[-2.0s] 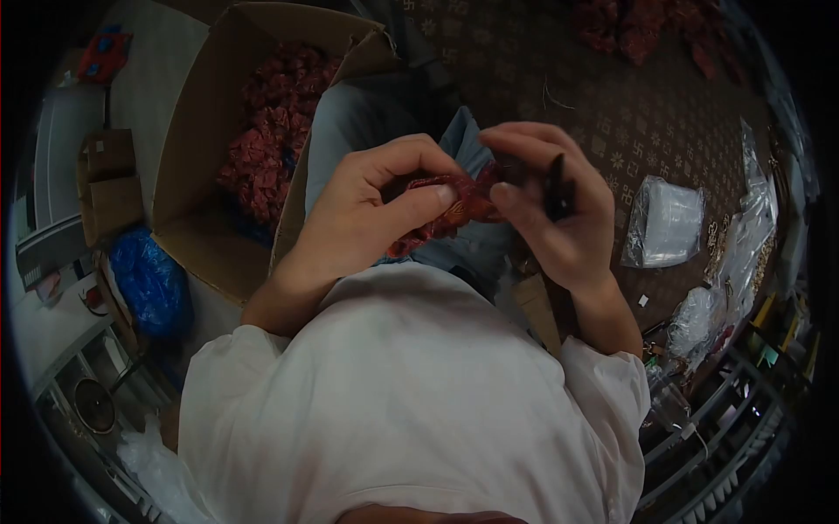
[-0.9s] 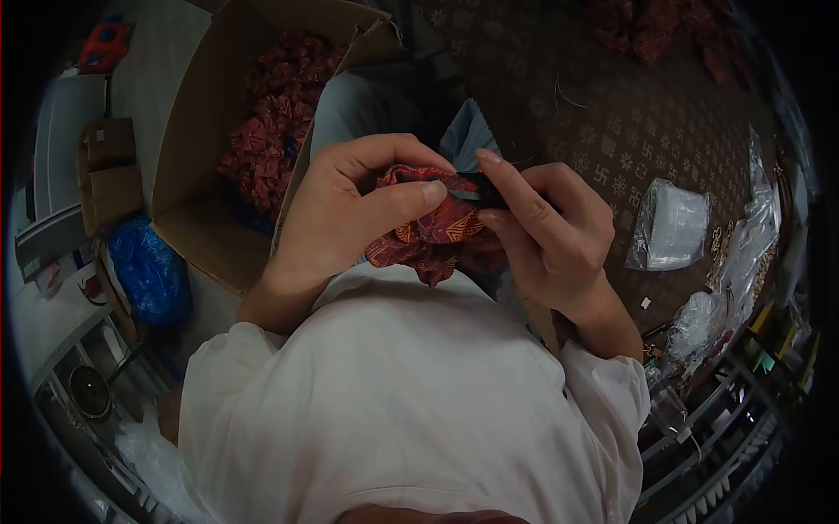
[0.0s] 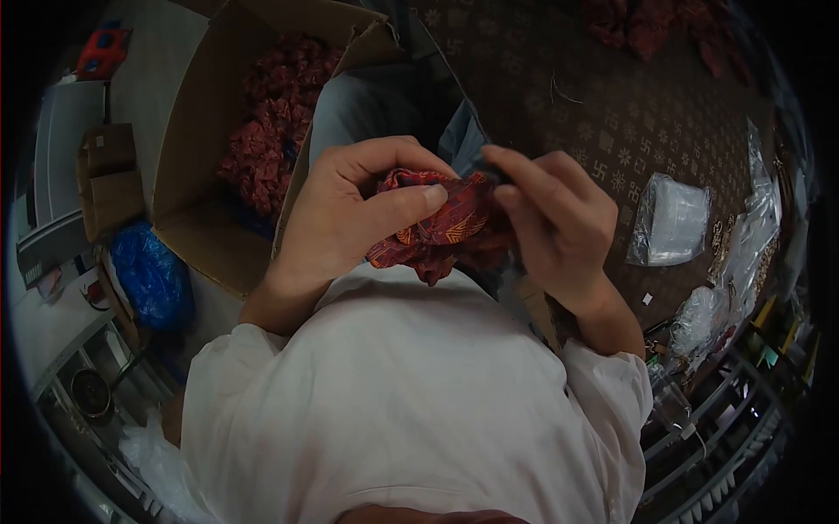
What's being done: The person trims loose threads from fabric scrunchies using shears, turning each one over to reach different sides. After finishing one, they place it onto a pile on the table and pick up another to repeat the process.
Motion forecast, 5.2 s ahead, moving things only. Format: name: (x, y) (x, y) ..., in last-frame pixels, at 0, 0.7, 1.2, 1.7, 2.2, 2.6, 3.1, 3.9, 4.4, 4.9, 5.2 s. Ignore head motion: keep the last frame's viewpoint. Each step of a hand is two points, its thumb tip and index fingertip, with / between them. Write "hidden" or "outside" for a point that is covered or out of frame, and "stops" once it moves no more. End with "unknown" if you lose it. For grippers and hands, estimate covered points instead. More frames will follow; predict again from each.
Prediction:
red patterned fabric scrunchie: (439, 225) (469, 212) (449, 231) (443, 247) (438, 255) (434, 256) (431, 256) (462, 220) hidden hidden hidden
red patterned fabric scrunchie: hidden hidden hidden hidden hidden hidden hidden hidden (660, 31) (658, 59) (455, 125)
small black thread snips: (498, 174) (541, 177) (526, 178) (484, 197) (483, 205) (477, 207) (548, 140) (524, 185) (642, 81) (690, 85) (493, 222)
left hand: (436, 192)/(450, 180) (437, 168)/(444, 125) (446, 207)/(450, 190) (442, 212)/(448, 196) (438, 217)/(448, 202) (434, 221)/(443, 207) (436, 223)/(445, 209) (422, 171)/(435, 102) (252, 95)/(227, 77) (375, 131)/(375, 106) (435, 133)/(444, 96)
right hand: (497, 190)/(499, 145) (501, 210)/(497, 175) (494, 199)/(491, 165) (483, 215)/(478, 163) (482, 223)/(475, 179) (479, 226)/(472, 183) (527, 170)/(518, 131) (497, 211)/(490, 197) (618, 63)/(624, 57) (663, 76)/(664, 69) (501, 208)/(500, 182)

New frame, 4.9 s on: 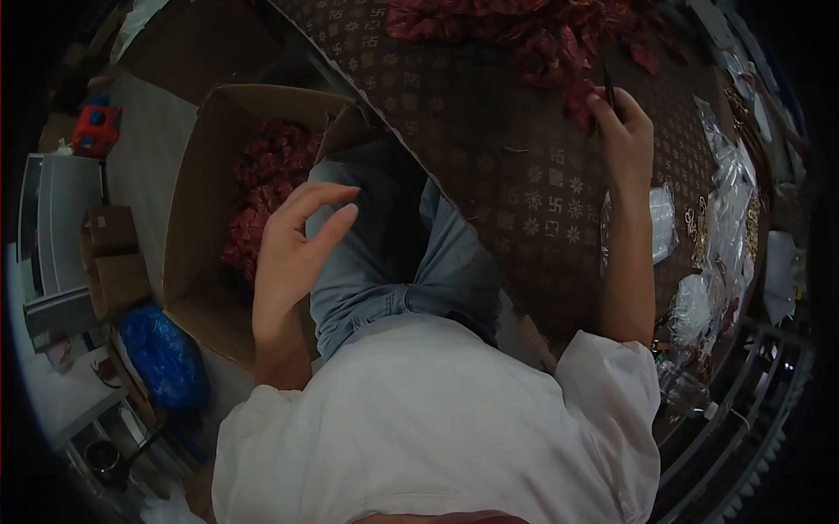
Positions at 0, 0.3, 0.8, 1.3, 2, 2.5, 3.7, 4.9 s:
red patterned fabric scrunchie: (577, 89) (410, 205) (438, 258) (445, 270) (420, 230) (405, 234) (417, 261) (391, 293)
small black thread snips: (612, 100) (459, 271) (518, 206) (498, 210) (493, 197) (481, 212) (496, 210) (457, 248)
left hand: (357, 216)/(354, 195) (401, 211)/(404, 179) (406, 248)/(424, 218) (429, 261)/(431, 223) (371, 210)/(376, 197) (367, 195)/(376, 186) (405, 256)/(409, 231) (408, 277)/(410, 260)
right hand: (586, 102)/(588, 94) (465, 259)/(457, 239) (489, 228)/(477, 217) (462, 241)/(452, 220) (466, 227)/(450, 204) (447, 234)/(450, 205) (467, 224)/(460, 220) (455, 267)/(440, 225)

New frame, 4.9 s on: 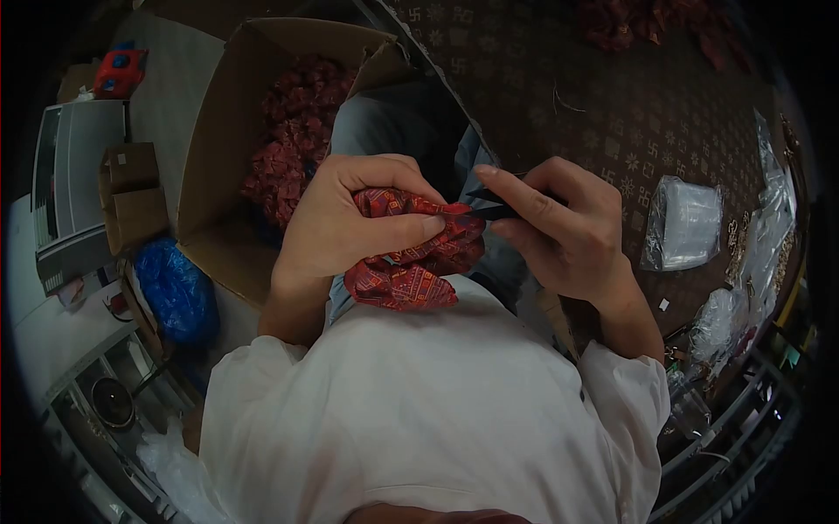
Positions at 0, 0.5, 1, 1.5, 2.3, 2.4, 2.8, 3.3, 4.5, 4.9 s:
small black thread snips: (501, 206) (490, 217) (485, 217) (533, 179) (520, 216) (497, 215) (484, 216) (484, 215) (527, 212) (489, 220)
left hand: (436, 231)/(442, 211) (445, 241)/(450, 220) (445, 238)/(447, 217) (446, 241)/(452, 222) (456, 233)/(467, 219) (452, 230)/(462, 216) (449, 233)/(454, 214) (444, 230)/(453, 214) (449, 236)/(459, 221) (448, 235)/(452, 223)
right hand: (494, 227)/(485, 174) (485, 235)/(476, 192) (483, 237)/(474, 198) (521, 191)/(508, 164) (501, 222)/(499, 176) (492, 231)/(488, 181) (490, 232)/(478, 196) (491, 230)/(475, 194) (490, 239)/(493, 176) (484, 238)/(481, 184)

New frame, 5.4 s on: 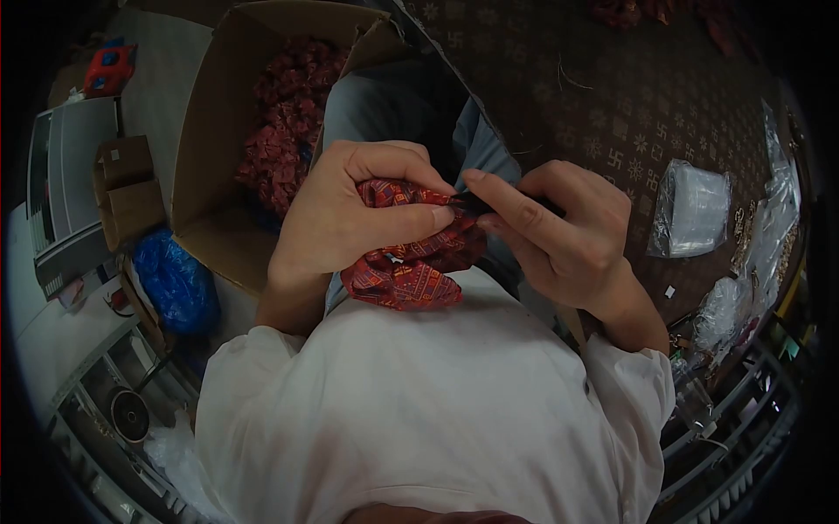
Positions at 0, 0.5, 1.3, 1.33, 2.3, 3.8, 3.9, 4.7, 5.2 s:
red patterned fabric scrunchie: (410, 248) (413, 249) (409, 250) (409, 250) (410, 247) (422, 254) (427, 254) (417, 229) (421, 240)
small black thread snips: (481, 204) (511, 174) (483, 212) (483, 212) (483, 210) (511, 202) (514, 179) (534, 177) (537, 184)
left hand: (445, 221)/(447, 206) (447, 224)/(453, 209) (439, 229)/(450, 209) (438, 228)/(450, 210) (437, 225)/(450, 209) (462, 234)/(462, 220) (463, 236)/(459, 225) (418, 215)/(432, 187) (417, 215)/(438, 196)
right hand: (488, 224)/(477, 180) (499, 202)/(495, 162) (489, 232)/(479, 195) (489, 232)/(480, 193) (486, 232)/(481, 195) (488, 209)/(484, 193) (494, 197)/(485, 192) (509, 195)/(497, 194) (509, 202)/(502, 202)

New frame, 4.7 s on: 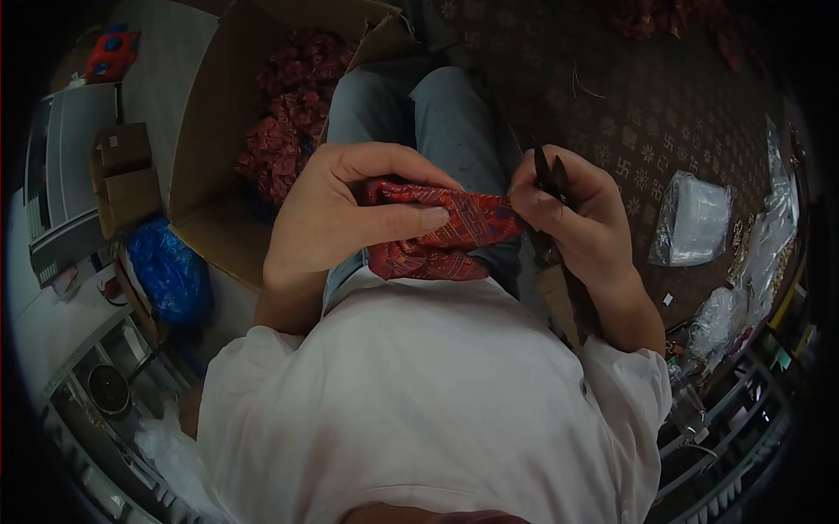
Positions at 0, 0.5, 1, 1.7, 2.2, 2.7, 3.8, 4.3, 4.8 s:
red patterned fabric scrunchie: (435, 229) (439, 241) (445, 240) (442, 247) (449, 242) (481, 208) (420, 264) (423, 264) (435, 261)
small black thread snips: (553, 183) (555, 191) (546, 192) (505, 205) (553, 191) (545, 194) (478, 228) (513, 204) (516, 166)
left hand: (438, 216)/(453, 188) (437, 216)/(460, 197) (438, 192)/(465, 179) (437, 199)/(469, 182) (433, 202)/(466, 182) (451, 195)/(454, 133) (441, 244)/(439, 235) (450, 244)/(448, 234) (466, 237)/(458, 228)
right hand: (528, 200)/(515, 198) (528, 207)/(520, 207) (500, 216)/(519, 153) (500, 222)/(501, 179) (517, 202)/(526, 151) (505, 224)/(507, 194) (478, 248)/(475, 202) (489, 232)/(495, 189) (493, 193)/(489, 196)

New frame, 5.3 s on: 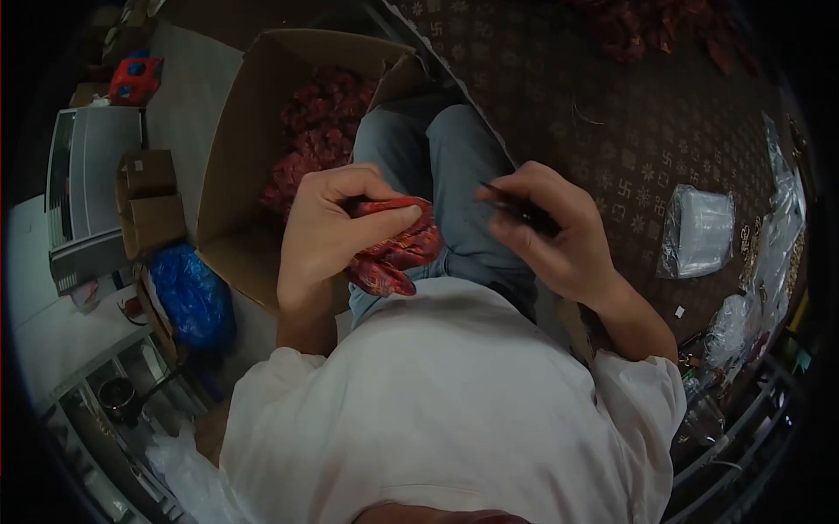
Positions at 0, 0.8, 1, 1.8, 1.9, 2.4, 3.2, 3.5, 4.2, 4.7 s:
red patterned fabric scrunchie: (393, 244) (427, 285) stops
small black thread snips: (522, 210) (481, 269) (498, 247) (482, 259) (487, 248) (521, 198) (482, 247) (480, 248) (485, 249) (487, 244)
left hand: (404, 209)/(398, 204) (465, 265)/(455, 259) (467, 268)/(455, 262) (473, 263)/(464, 261) (476, 264)/(463, 262) (477, 271)/(463, 266) (466, 268)/(450, 263) (464, 268)/(451, 263) (466, 271)/(450, 265) (470, 271)/(454, 268)
right hand: (495, 220)/(493, 199) (500, 255)/(486, 246) (490, 252)/(488, 239) (495, 254)/(488, 241) (492, 252)/(489, 239) (495, 222)/(493, 225) (486, 260)/(475, 227) (485, 260)/(474, 228) (487, 266)/(479, 227) (492, 256)/(487, 226)

